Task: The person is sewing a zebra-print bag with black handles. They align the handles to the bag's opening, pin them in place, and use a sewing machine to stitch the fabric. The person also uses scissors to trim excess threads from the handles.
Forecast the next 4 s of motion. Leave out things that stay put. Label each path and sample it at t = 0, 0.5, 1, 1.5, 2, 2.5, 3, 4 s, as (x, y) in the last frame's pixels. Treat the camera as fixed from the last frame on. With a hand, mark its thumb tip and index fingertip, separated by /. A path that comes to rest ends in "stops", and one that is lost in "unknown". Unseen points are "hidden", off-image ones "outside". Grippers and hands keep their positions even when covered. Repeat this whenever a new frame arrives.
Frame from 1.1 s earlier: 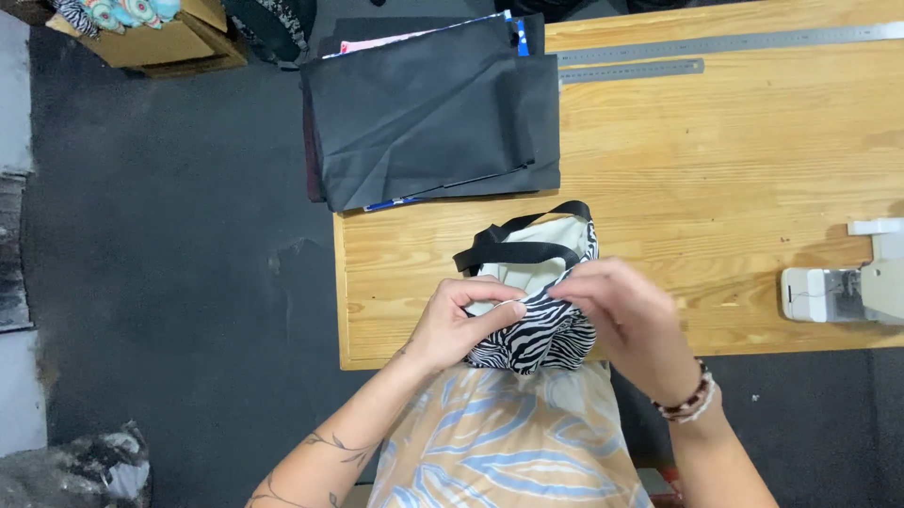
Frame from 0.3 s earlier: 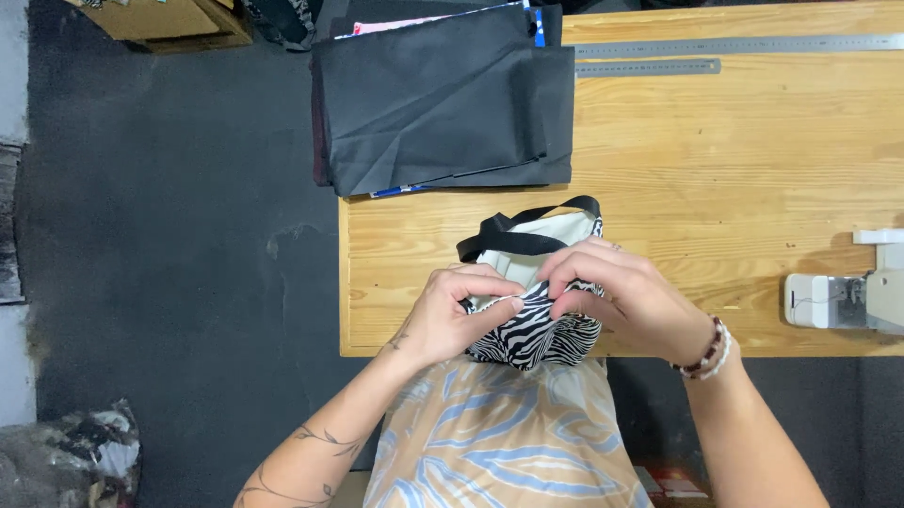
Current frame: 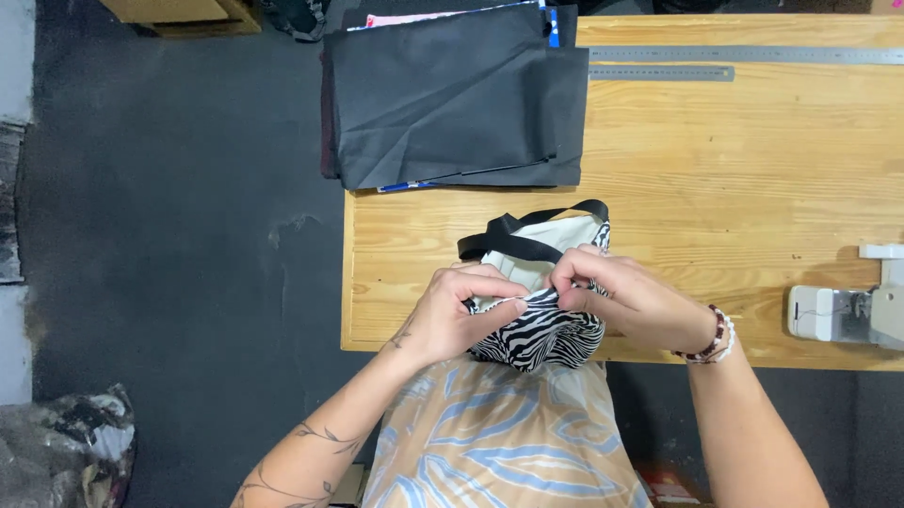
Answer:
zebra-print bag with black handles: (540, 292) (542, 291) (543, 294) (548, 300) (549, 304) (548, 307) (548, 301) (585, 397)
left hand: (522, 308)/(536, 293) (524, 320)/(527, 300) (523, 313)/(539, 308) (541, 330)/(555, 324) (547, 352)/(559, 343) (555, 364)/(565, 351) (520, 303)/(536, 296) (578, 402)/(588, 387)
right hand: (552, 297)/(564, 300) (553, 304)/(560, 304) (556, 312)/(559, 311) (553, 341)/(563, 328) (553, 368)/(563, 345) (552, 387)/(569, 352) (613, 287)/(586, 311) (595, 410)/(592, 390)

